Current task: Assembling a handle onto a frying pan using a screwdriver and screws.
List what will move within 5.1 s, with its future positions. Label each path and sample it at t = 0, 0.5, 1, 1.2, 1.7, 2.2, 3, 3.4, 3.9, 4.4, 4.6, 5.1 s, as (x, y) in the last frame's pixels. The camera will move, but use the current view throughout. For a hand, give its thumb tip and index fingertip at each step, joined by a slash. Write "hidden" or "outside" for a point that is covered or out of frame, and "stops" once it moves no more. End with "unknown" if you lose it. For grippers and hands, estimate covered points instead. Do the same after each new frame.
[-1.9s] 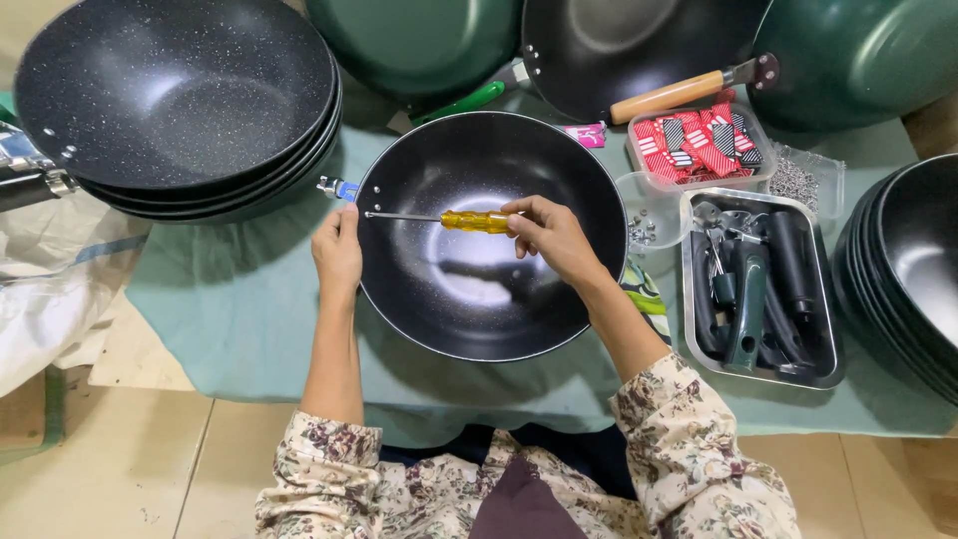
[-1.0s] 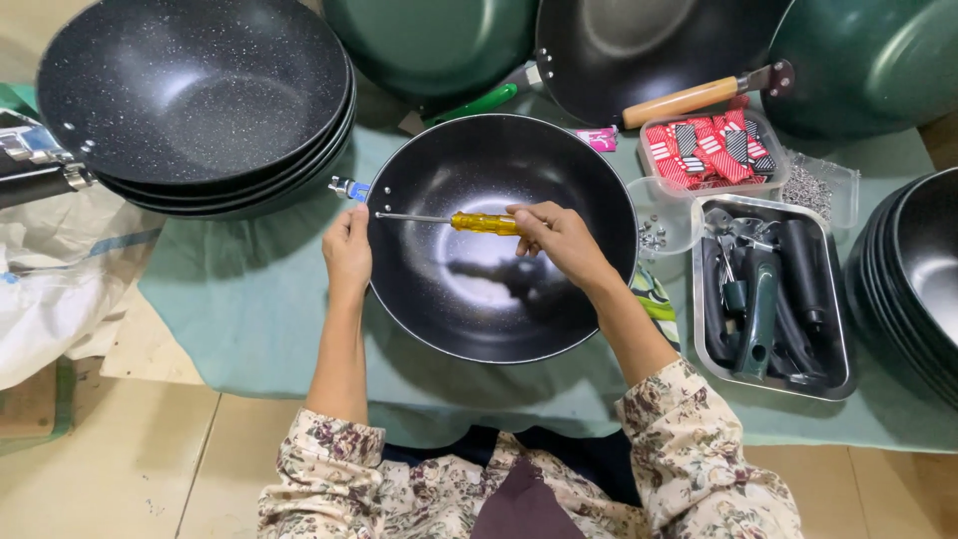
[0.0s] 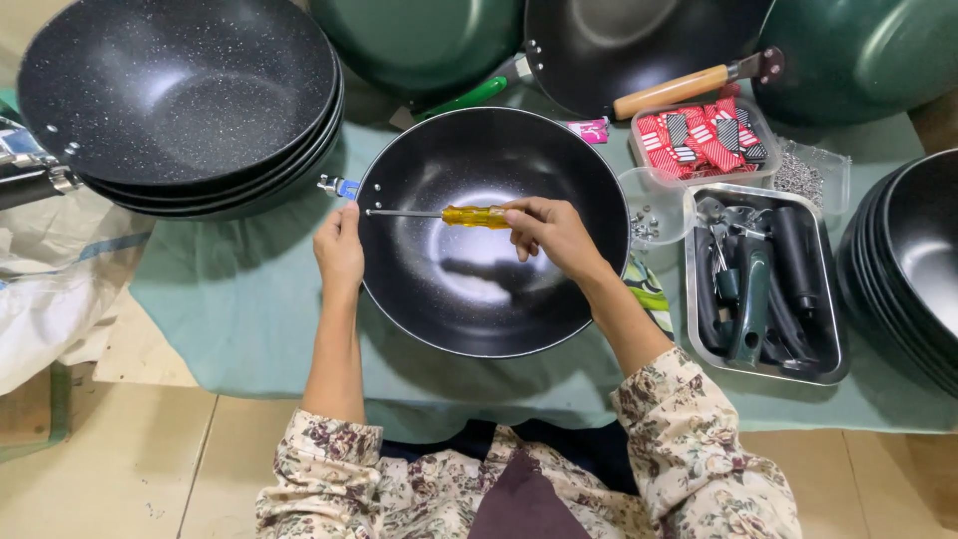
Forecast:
black speckled frying pan with metal bracket: (493, 232) (484, 240) (484, 240) (484, 240) (484, 240) (483, 243) (477, 255) (460, 238) (455, 233) stops
yellow-handled screwdriver: (457, 216) (527, 220) (723, 346) (711, 360) (690, 336) hidden hidden (694, 388) stops
dark green pan handle: (751, 302) (751, 302) (751, 302) (751, 302) (751, 302) (751, 302) (751, 302) (751, 302) (751, 302) (751, 302) (752, 304) (760, 280)
left hand: (352, 210)/(359, 220) (336, 218)/(322, 200) (653, 349)/(671, 332) (681, 373)/(691, 351) (668, 344)/(684, 331) (548, 355)/(576, 332) (339, 274)/(374, 251) (555, 315)/(563, 291) (543, 348)/(552, 306) (630, 324)/(647, 308) (697, 335)/(717, 323) (700, 326)/(706, 315)
right hand: (506, 214)/(502, 209) (566, 232)/(570, 210) (731, 401)/(751, 389) (694, 403)/(715, 389) (651, 372)/(661, 358) (631, 320)/(632, 305) (608, 279)/(621, 243) (557, 325)/(570, 282) (633, 307)/(624, 285) (745, 315)/(762, 287) (731, 332)/(752, 293) (726, 316)/(742, 298)

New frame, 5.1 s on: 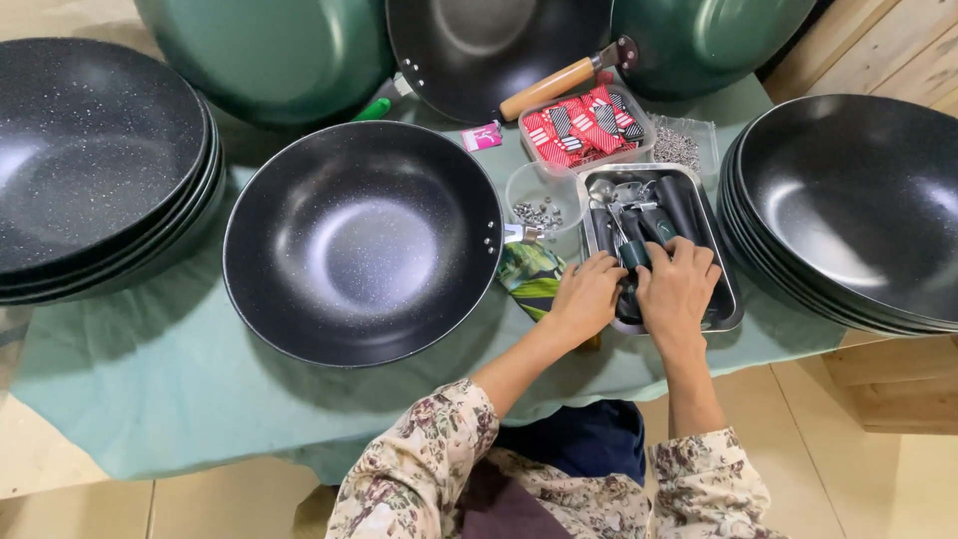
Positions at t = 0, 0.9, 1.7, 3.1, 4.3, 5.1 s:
black cylindrical handle grip: (678, 214) (678, 214) (667, 215) (541, 261) (605, 243) (585, 230)
dark green pan handle: (659, 232) (639, 266) (618, 267) (614, 279) stops
left hand: (621, 286)/(625, 274) (594, 278)/(622, 242) (594, 279)/(626, 246) (569, 288)/(560, 254) (533, 236)/(545, 241) (527, 236)/(539, 247)
right hand: (642, 272)/(650, 252) (646, 266)/(657, 236) (684, 252)/(694, 228) (549, 276)/(574, 208) (665, 242)/(664, 227) (638, 228)/(644, 212)

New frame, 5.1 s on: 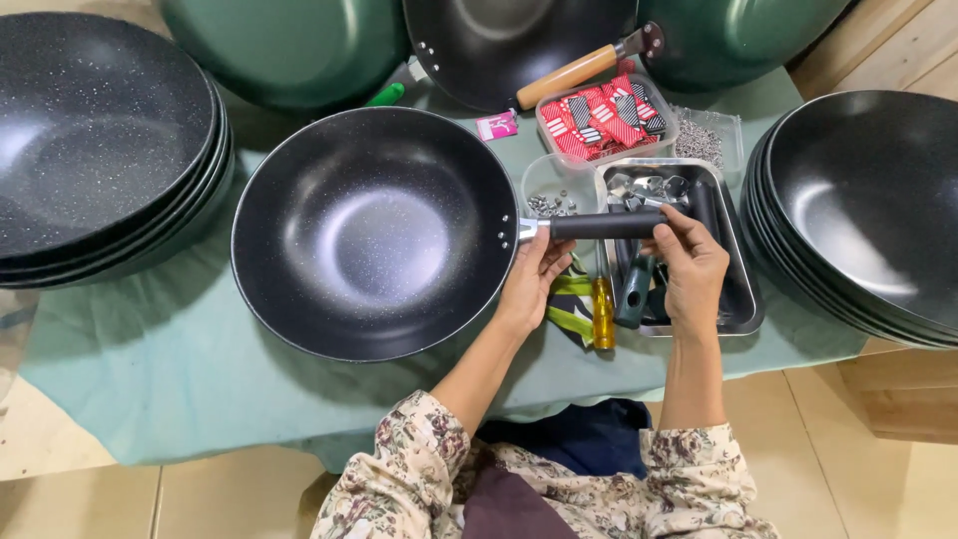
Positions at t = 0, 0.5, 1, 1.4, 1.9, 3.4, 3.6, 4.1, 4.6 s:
green end cap with ring bolt: hidden hidden hidden (681, 256) (736, 295) (680, 222) (678, 223) stops
left hand: (543, 229)/(555, 241) (547, 228)/(564, 236) (547, 227)/(563, 236) (548, 228)/(563, 236) (546, 231)/(557, 231) (577, 223)/(586, 234) stops
right hand: (660, 224)/(666, 207) (699, 247)/(696, 226) (653, 273)/(662, 253) (698, 270)/(694, 248) (771, 313)/(748, 281) (687, 211)/(675, 200) (696, 207)/(681, 188) (686, 236)/(717, 192) (690, 234)/(694, 202)

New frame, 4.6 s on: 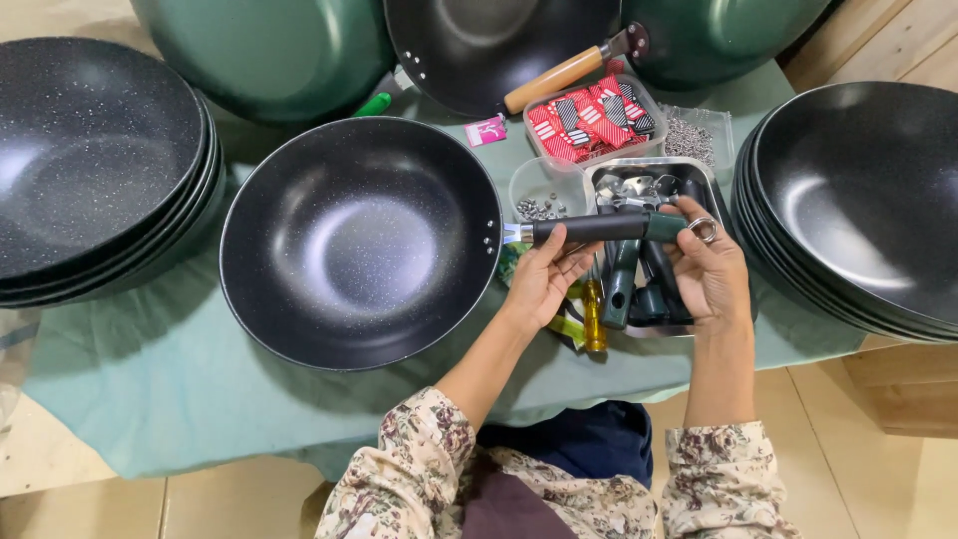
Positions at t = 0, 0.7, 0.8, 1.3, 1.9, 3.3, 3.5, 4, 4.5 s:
black speckled frying pan with metal bracket: (361, 243) (355, 239) (356, 240) (356, 240) (353, 237) (352, 237) (349, 236) stops
black cylindrical handle grip: (590, 228) (575, 236) (576, 237) (576, 235) (574, 234) (573, 235) stops
green end cap with ring bolt: (666, 228) (651, 236) (652, 237) (655, 234) (652, 233) (650, 233) (647, 230) stops
left hand: (561, 227)/(576, 235) (612, 228)/(624, 226) (611, 230)/(623, 226) (612, 227)/(622, 221) (611, 224)/(618, 221) (609, 225)/(617, 220) (605, 224)/(614, 222) stops
right hand: (680, 232)/(685, 200) (673, 217)/(664, 221) (676, 219)/(667, 221) (689, 243)/(693, 219) (692, 234)/(694, 217) (688, 217)/(673, 245) (675, 220)/(676, 215) (681, 222)/(671, 241) (673, 220)/(672, 213)

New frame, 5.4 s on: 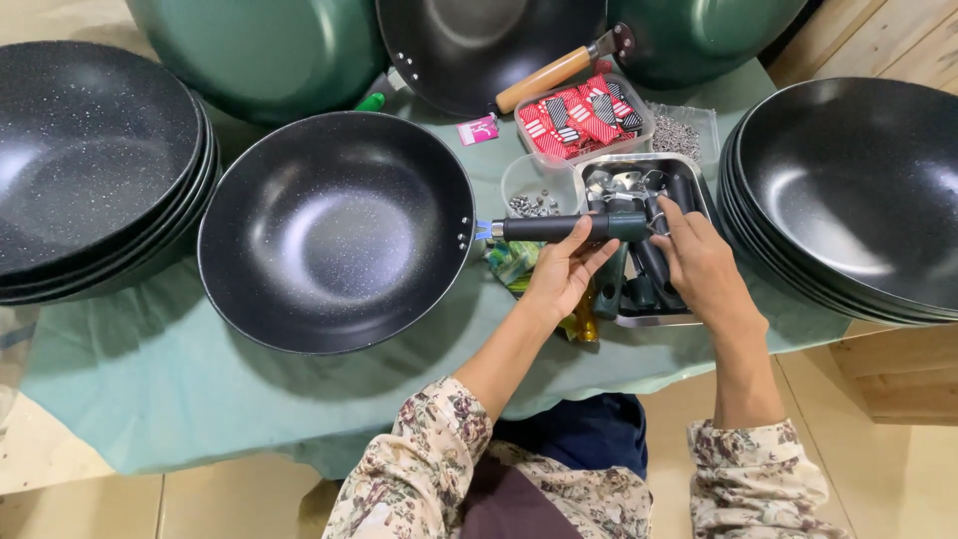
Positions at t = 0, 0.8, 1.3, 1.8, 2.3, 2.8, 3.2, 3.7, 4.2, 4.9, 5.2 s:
right hand: (652, 235)/(658, 199) (645, 210)/(659, 241) (647, 239)/(649, 221) (641, 209)/(647, 241) (648, 229)/(643, 220) (643, 208)/(642, 228) (647, 243)/(646, 220) (646, 208)/(653, 234) (646, 217)/(643, 214) (639, 205)/(659, 245) (645, 217)/(641, 206)

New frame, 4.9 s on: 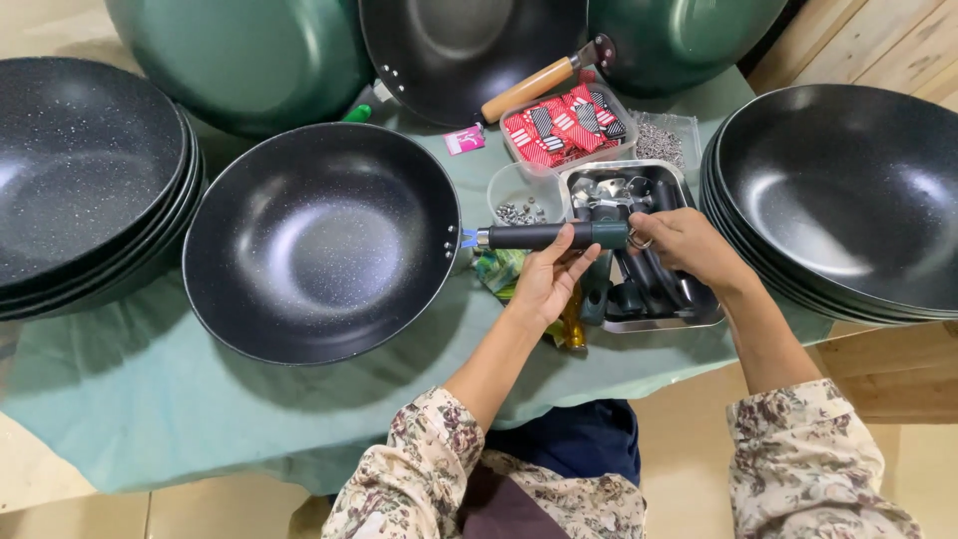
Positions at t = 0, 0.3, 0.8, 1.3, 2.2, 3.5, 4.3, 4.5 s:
right hand: (629, 212)/(649, 251) (635, 223)/(631, 213) (633, 238)/(629, 236) (631, 218)/(635, 214) (628, 221)/(636, 247) (630, 225)/(633, 242) (628, 245)/(627, 222) (629, 237)/(623, 220)

